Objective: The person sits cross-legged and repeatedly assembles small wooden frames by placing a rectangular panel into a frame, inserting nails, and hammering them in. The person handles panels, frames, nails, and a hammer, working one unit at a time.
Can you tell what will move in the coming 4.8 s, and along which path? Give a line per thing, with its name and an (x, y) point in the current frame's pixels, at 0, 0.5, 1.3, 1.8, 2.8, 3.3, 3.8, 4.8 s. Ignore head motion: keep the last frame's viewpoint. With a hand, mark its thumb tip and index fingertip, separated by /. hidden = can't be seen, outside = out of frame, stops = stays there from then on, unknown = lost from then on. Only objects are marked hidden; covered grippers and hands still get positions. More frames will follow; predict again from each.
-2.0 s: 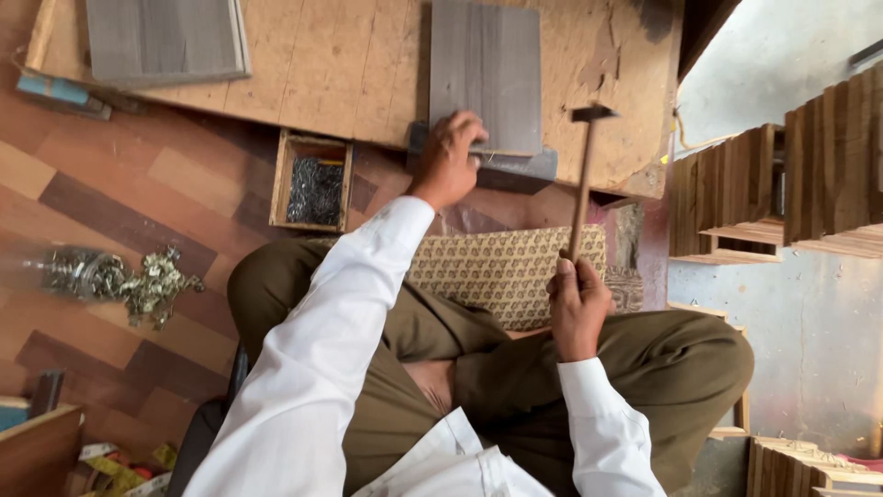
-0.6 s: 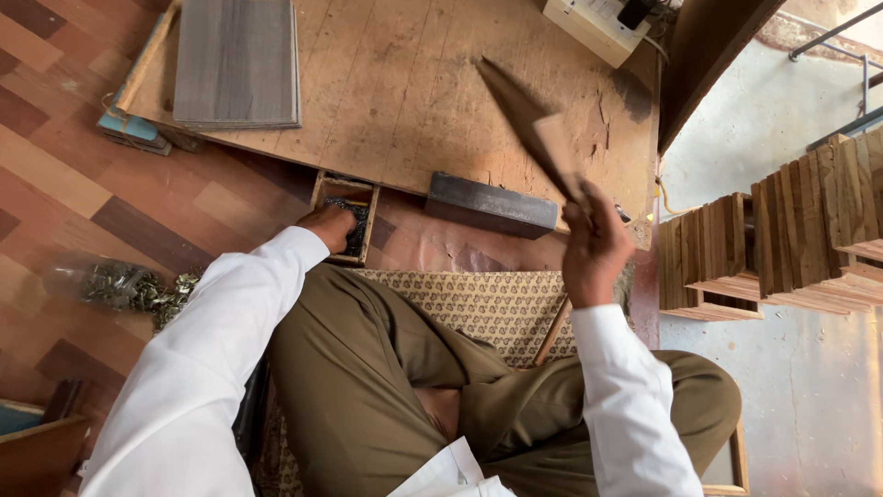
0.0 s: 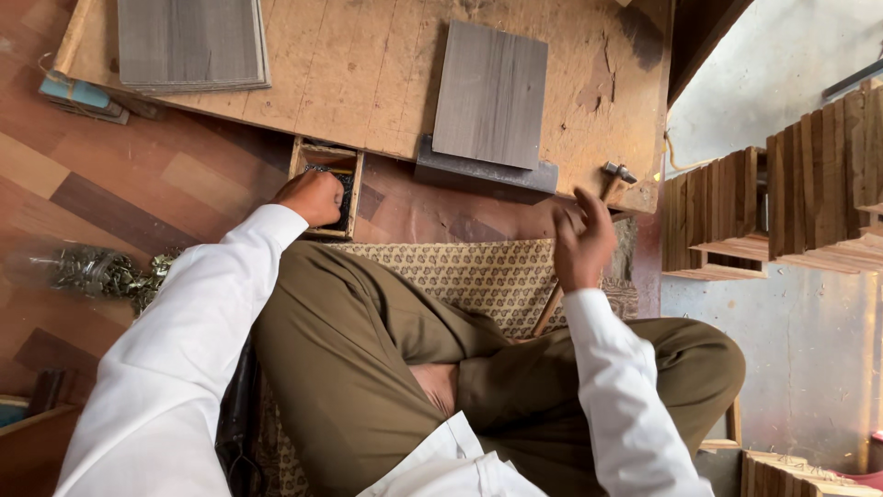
wooden-handled hammer: (589, 221) (574, 228) (557, 222) (558, 221) (527, 217) (533, 205) (547, 197) (550, 196)
left hand: (328, 206)/(333, 205) (334, 206)/(330, 201) (371, 156)/(379, 150) (475, 141)/(482, 140) (480, 154)/(482, 154) (483, 152)/(483, 155) (461, 144)/(470, 139) (468, 145)/(474, 134)
right hand: (559, 211)/(578, 190) (540, 270)/(561, 245) (536, 265)/(551, 240) (537, 267)/(549, 246) (528, 281)/(533, 274) (535, 283)/(549, 269) (546, 281)/(558, 263) (551, 277)/(561, 260)

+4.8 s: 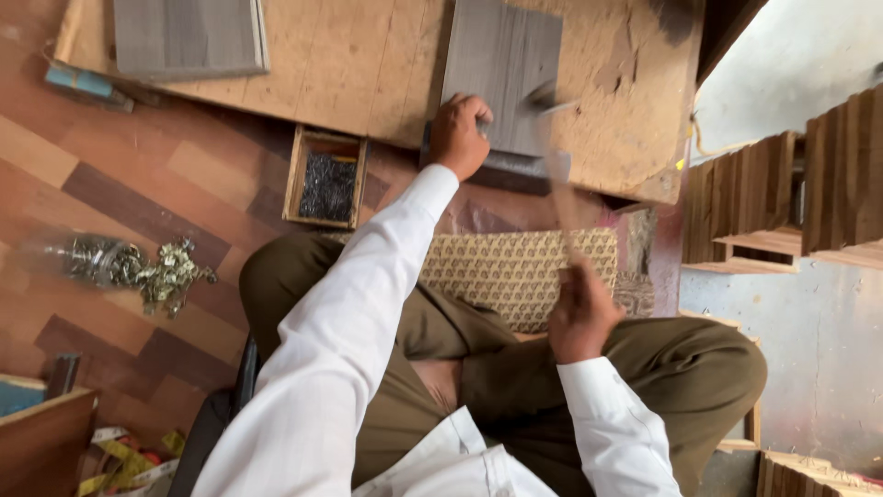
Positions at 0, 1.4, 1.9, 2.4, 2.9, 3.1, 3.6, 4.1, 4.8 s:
wooden-handled hammer: (561, 186) (561, 226) (561, 226) (561, 226) (561, 226) (561, 226) (561, 226) (561, 226) (594, 195)
wooden frame with grey panel and hanger: (501, 79) (585, 132) outside (735, 391) (744, 401) stops
rectangular wooden frame: hidden hidden hidden hidden outside outside (547, 74) (478, 99) (478, 99)
grey wood-grain panel: (188, 32) (188, 32) (188, 32) (188, 32) (188, 32) (188, 32) (188, 32) (188, 32) outside
left hand: (478, 130)/(484, 119) (477, 170)/(479, 147) (491, 214)/(497, 202) (418, 202)/(421, 191) (448, 205)/(449, 198) (457, 206)/(459, 197) (462, 192)/(463, 180) (298, 77)/(274, 76) (233, 61)/(239, 71)
right hand: (562, 271)/(573, 253) (628, 250)/(607, 223) (799, 444)/(829, 438) (715, 376)/(743, 380) outside outside (585, 160)/(584, 146) (543, 192)/(571, 155) (589, 209)/(606, 193)

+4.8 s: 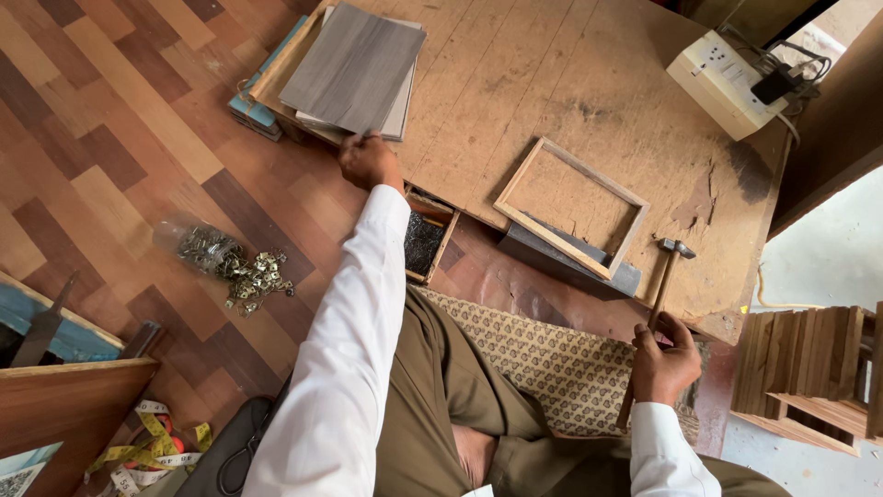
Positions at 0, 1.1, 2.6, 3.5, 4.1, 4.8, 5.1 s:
wooden-handled hammer: (654, 315) (673, 316) stops
grey wood-grain panel: (353, 69) (562, 183) (567, 199) stops
left hand: (370, 125)/(372, 132) (480, 187)/(482, 177) (492, 213)/(493, 201) (456, 213)/(453, 206) (407, 243)/(413, 241) (420, 234)/(425, 232) (519, 236)/(520, 238)
right hand: (642, 326)/(662, 315) (615, 298)/(642, 283) (603, 272)/(609, 266) (607, 270)/(610, 266) (599, 278)/(602, 264) stops

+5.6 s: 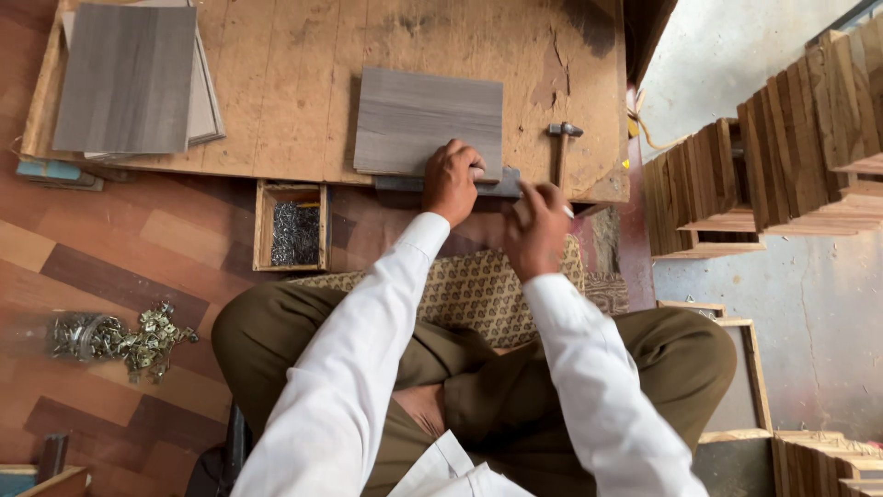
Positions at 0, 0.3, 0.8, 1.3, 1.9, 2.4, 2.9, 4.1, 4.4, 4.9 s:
wooden-handled hammer: (559, 186) (556, 202) (523, 226) (518, 232) (550, 208) (519, 230) (493, 228) (471, 225) stops
rectangular wooden frame: (428, 127) (429, 127) (431, 124) (431, 122) (433, 126) (433, 120) (435, 123) (447, 122) stops
grey wood-grain panel: (428, 123) (429, 123) (431, 120) (431, 118) (433, 122) (432, 117) (435, 120) (447, 119) stops
left hand: (476, 168)/(478, 169) (479, 171)/(479, 172) (483, 173)/(486, 175) (484, 172)/(484, 174) (467, 164)/(470, 166) (470, 170)/(475, 166) (373, 165)/(377, 153) (302, 235)/(315, 228) (300, 240)/(313, 233) (314, 211)/(317, 209)
right hand: (508, 208)/(522, 183) (540, 256)/(548, 241) (536, 303)/(544, 289) (534, 301)/(543, 286) (558, 301)/(568, 284) (539, 296)/(544, 289) (512, 287)/(518, 274) (494, 285)/(502, 271) stops

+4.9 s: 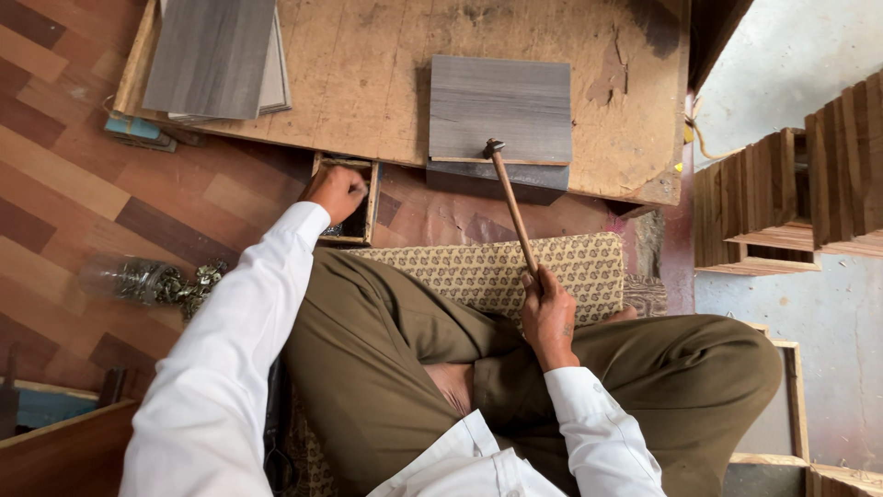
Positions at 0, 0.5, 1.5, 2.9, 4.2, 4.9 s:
wooden-handled hammer: (516, 214) (513, 212) (495, 202) (497, 203) (594, 230) (594, 230)
rectangular wooden frame: (499, 112) (502, 111) (505, 110) (504, 109) (523, 158) (515, 127)
grey wood-grain panel: (499, 109) (501, 108) (504, 107) (504, 106) (523, 156) (515, 124)
left hand: (361, 190)/(363, 189) (445, 146)/(449, 147) (459, 157)/(460, 153) (440, 144)/(448, 133) (424, 143)/(417, 131) (444, 134)/(437, 125)
right hand: (529, 275)/(537, 266) (530, 277)/(538, 265) (523, 273)/(531, 259) (531, 272)/(533, 256) (593, 191)/(587, 191) (563, 186)/(576, 176)

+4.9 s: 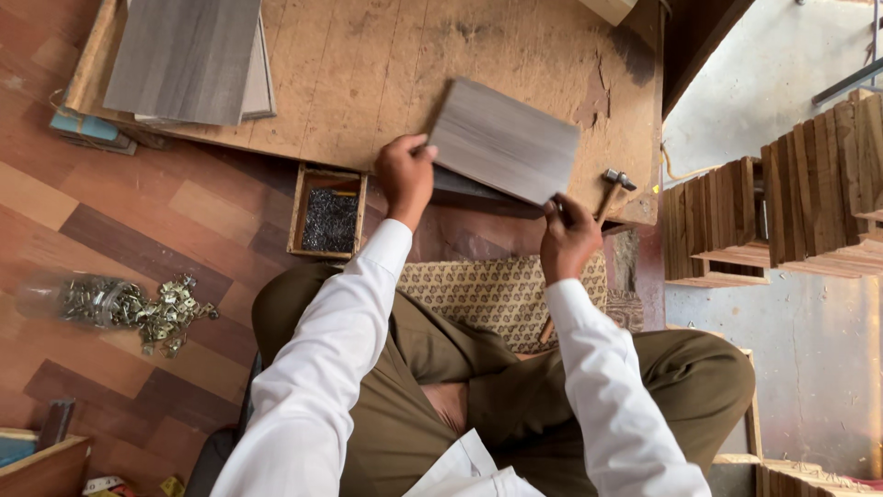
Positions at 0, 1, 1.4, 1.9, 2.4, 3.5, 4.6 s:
rectangular wooden frame: (502, 144) (482, 135) (476, 134) (476, 134) (475, 135) (481, 134) (474, 134)
grey wood-grain panel: (502, 141) (482, 132) (476, 132) (476, 133) (476, 132) (481, 131) (474, 133)
left hand: (432, 148)/(425, 138) (416, 156)/(410, 159) (338, 205)/(333, 206) (332, 224)/(338, 215) (337, 195)/(343, 188) (329, 187)/(331, 188) (516, 178)/(520, 178)
right hand: (548, 203)/(560, 193) (543, 186)/(546, 179) (537, 183)/(546, 176) (536, 184)/(545, 178) (534, 184)/(543, 178) (540, 182)/(550, 177) (555, 187)/(567, 181)

